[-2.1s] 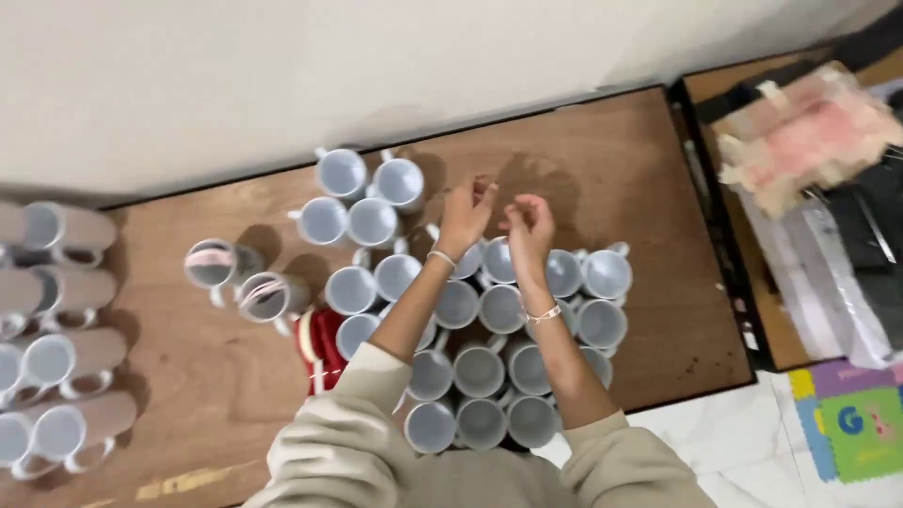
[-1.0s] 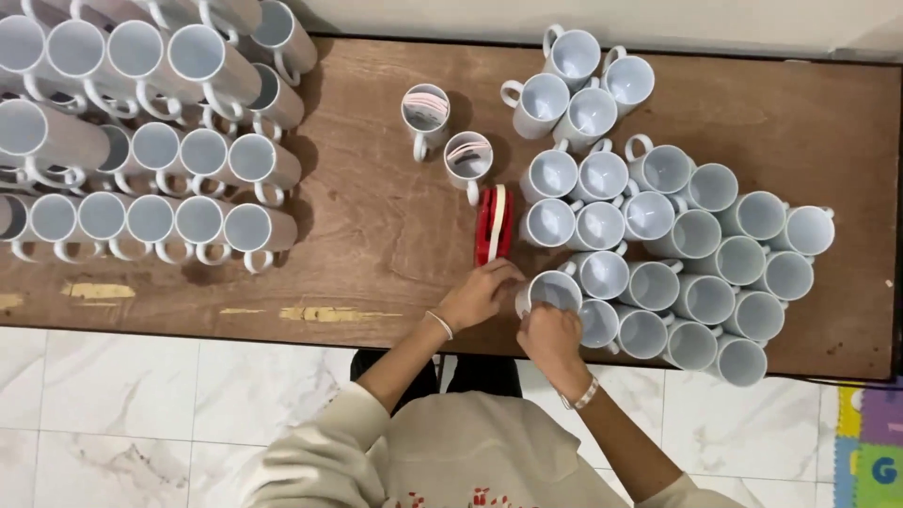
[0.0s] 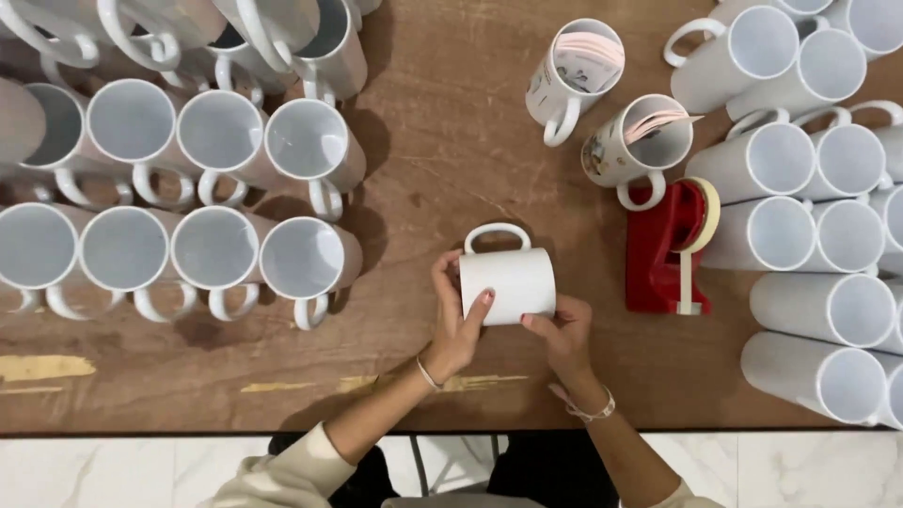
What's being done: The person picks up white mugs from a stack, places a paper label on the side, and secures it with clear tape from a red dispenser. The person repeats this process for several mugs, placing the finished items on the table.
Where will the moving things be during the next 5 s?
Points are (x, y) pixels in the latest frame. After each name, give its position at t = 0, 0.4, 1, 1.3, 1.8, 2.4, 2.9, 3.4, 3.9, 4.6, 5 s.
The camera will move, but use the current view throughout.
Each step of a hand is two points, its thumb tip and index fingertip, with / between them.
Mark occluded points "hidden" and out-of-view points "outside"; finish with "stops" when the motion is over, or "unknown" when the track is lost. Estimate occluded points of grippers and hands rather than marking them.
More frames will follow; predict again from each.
white mug: (506, 285) (513, 305) (512, 319) (510, 315) (511, 314) (521, 332) (558, 327) (531, 328) stops
pink paper label: (660, 126) (660, 126) (660, 126) (660, 126) (660, 126) (660, 126) (660, 126) (660, 126) (660, 126) (647, 136) (598, 353)
left hand: (490, 292)/(462, 252) (499, 317)/(470, 270) (496, 326)/(469, 281) (497, 327)/(467, 280) (496, 322)/(468, 278) (507, 334)/(477, 295) (517, 283)/(523, 276) (519, 311)/(523, 307) (550, 342)/(531, 313) (553, 337)/(537, 303) (497, 280)/(538, 287)
right hand: (522, 317)/(534, 324) (525, 333)/(528, 338) (523, 340)/(529, 347) (522, 337)/(526, 342) (521, 340)/(525, 348) (535, 348)/(539, 328) (570, 280)/(575, 294) (586, 451)/(553, 309) (563, 297)/(595, 253) (645, 154)/(648, 155) (609, 341)/(620, 325)

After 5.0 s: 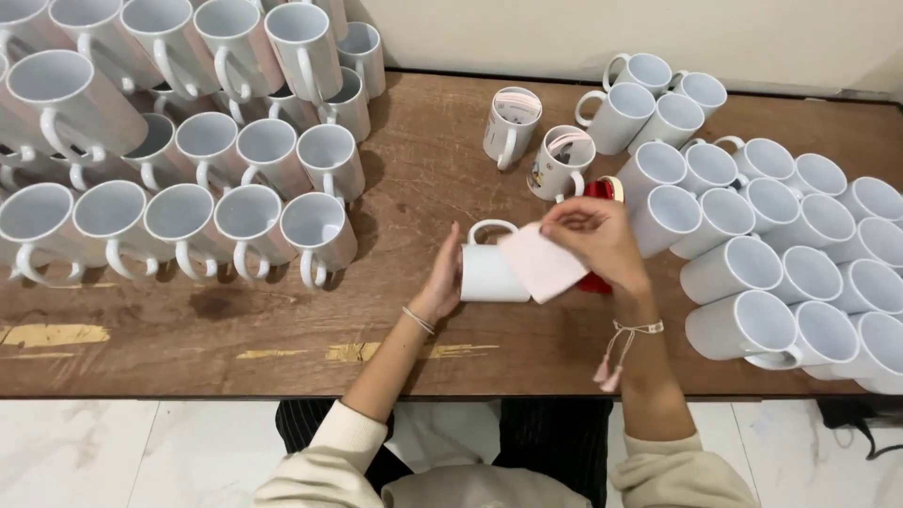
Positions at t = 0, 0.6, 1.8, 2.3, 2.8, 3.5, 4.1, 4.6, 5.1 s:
white mug: (492, 272) (497, 281) (506, 291) (510, 291) (541, 300) (538, 304) (537, 301) (534, 300) (541, 293)
pink paper label: (540, 261) (498, 284) (510, 294) (514, 293) (545, 304) (542, 307) (540, 305) (534, 305) (543, 296)
piece of clear tape: hidden hidden hidden hidden (617, 267) (576, 307) hidden hidden hidden
left hand: (460, 221)/(497, 246) (487, 290)/(491, 272) (507, 324)/(502, 270) (509, 324)/(505, 269) (538, 336)/(537, 283) (536, 339)/(536, 288) (536, 340)/(536, 288) (534, 337)/(535, 287) (541, 328)/(533, 260)
right hand: (540, 232)/(545, 214) (498, 304)/(506, 266) (555, 311)/(570, 277) (608, 285)/(615, 267) (621, 262)/(622, 261) (579, 304)/(580, 298) (544, 292)/(566, 261) (543, 271)/(587, 260) (543, 296)/(578, 270)

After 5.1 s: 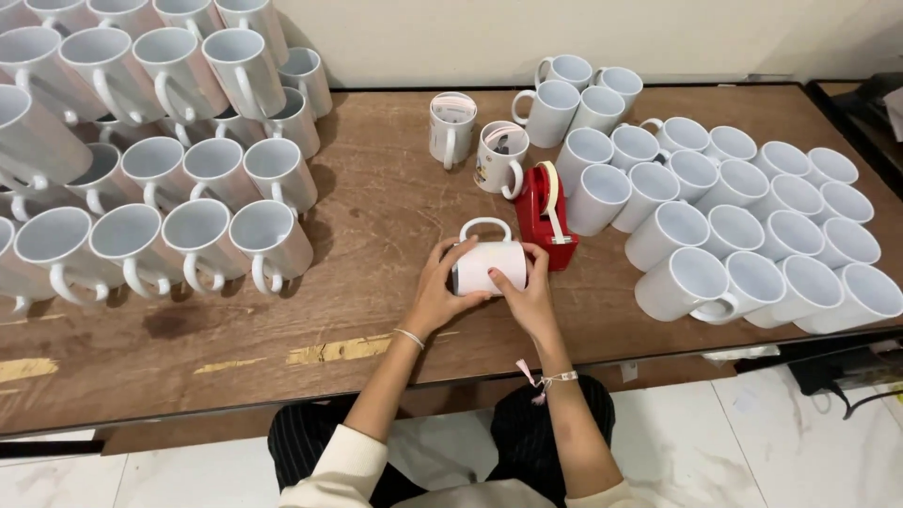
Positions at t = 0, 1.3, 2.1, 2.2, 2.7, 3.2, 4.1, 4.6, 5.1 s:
white mug: (488, 267) (489, 257) (488, 257) (487, 257) (491, 258) (492, 257) (469, 280) (453, 269) (449, 274)
pink paper label: (490, 268) (490, 260) (489, 259) (487, 258) (491, 258) (492, 256) (468, 304) hidden hidden
piece of clear tape: hidden (563, 247) (495, 283) (493, 284) hidden hidden hidden hidden hidden
left hand: (492, 300)/(477, 237) (487, 288)/(480, 279) (487, 282)/(476, 283) (487, 282)/(476, 283) (489, 277)/(481, 279) (486, 270)/(484, 272) (437, 238)/(470, 249) (452, 271)/(453, 268) (448, 287)/(442, 294)
right hand: (489, 268)/(522, 242) (560, 251)/(561, 251) (496, 284)/(504, 275) (493, 283)/(502, 279) (491, 267)/(527, 248) (493, 276)/(529, 244) (480, 320)/(479, 260) (475, 304)/(463, 257) (460, 101)/(464, 91)

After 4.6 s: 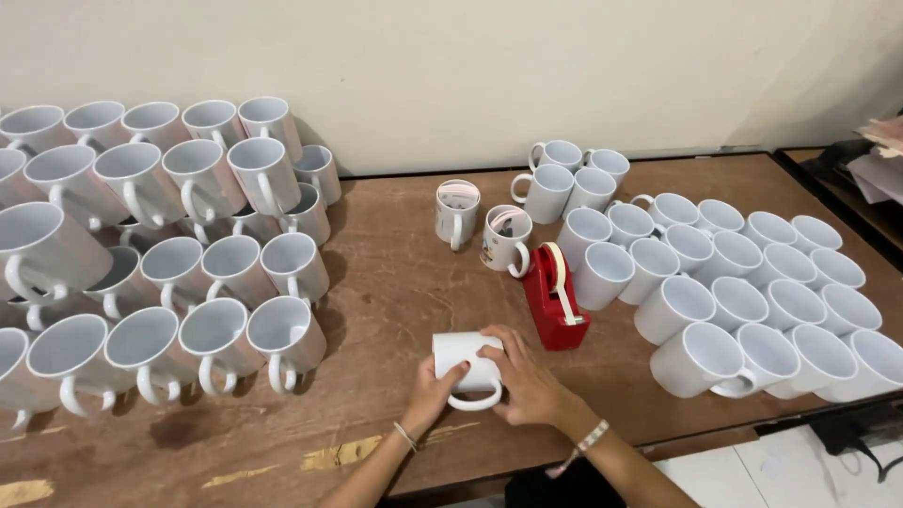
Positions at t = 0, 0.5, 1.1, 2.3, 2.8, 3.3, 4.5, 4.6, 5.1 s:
white mug: (467, 363) (461, 364) (463, 364) (473, 381) stops
pink paper label: hidden (456, 186) (457, 194) (472, 371) stops
left hand: (465, 364)/(465, 359) (461, 378)/(455, 385) (461, 378)/(448, 390) (465, 372)/(430, 355) (475, 380)/(455, 349) (476, 379)/(455, 348) (477, 383)/(456, 353) stops
right hand: (493, 400)/(480, 355) (465, 198)/(468, 189) (473, 186)/(474, 189) (488, 373)/(490, 347) (492, 382)/(499, 349) (493, 380)/(499, 347) (570, 314)/(576, 317) (566, 313)/(568, 314) (576, 341)/(577, 341)

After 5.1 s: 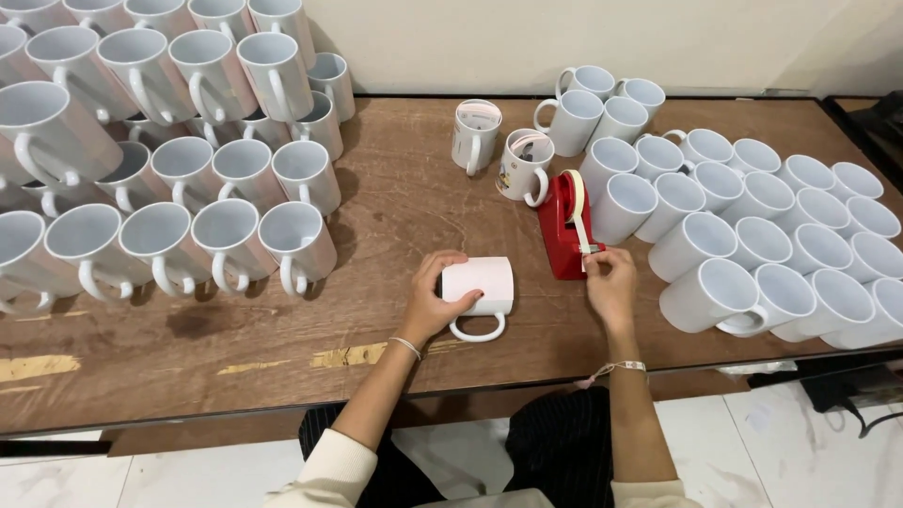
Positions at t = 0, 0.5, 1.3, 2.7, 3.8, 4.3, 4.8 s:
piece of clear tape: (584, 262) (483, 256) hidden hidden hidden hidden hidden
piece of clear tape: hidden hidden hidden hidden hidden (593, 264) (485, 283)
left hand: (481, 290)/(464, 262) (482, 296)/(463, 266) (480, 297)/(464, 264) (468, 272)/(468, 279) stops
right hand: (587, 262)/(588, 262) (487, 254)/(484, 252) (479, 263)/(477, 263) (483, 279)/(484, 247) (588, 258)/(592, 258) (589, 269)/(594, 266) (491, 281)/(487, 280)

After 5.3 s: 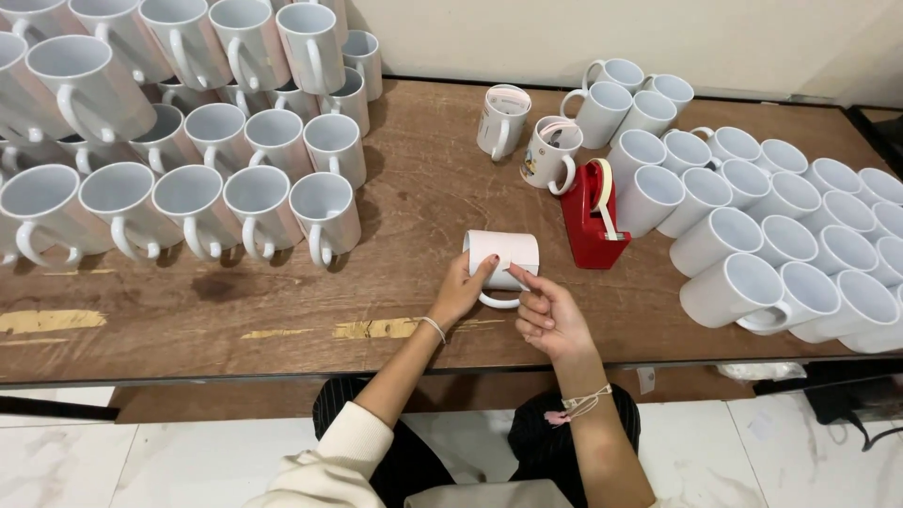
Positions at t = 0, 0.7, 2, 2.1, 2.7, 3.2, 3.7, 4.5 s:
left hand: (495, 258)/(495, 266) (493, 259)/(493, 267) (505, 264)/(491, 273) (506, 265)/(494, 273) (510, 282)/(504, 267) (506, 291)/(504, 274) (508, 292)/(502, 277) (514, 300)/(504, 274)
right hand: (528, 277)/(507, 267) (543, 281)/(508, 271) (555, 287)/(549, 268) (530, 260)/(554, 234) (506, 253)/(521, 228) (504, 284)/(534, 229) (507, 278)/(549, 235) (530, 283)/(553, 242)

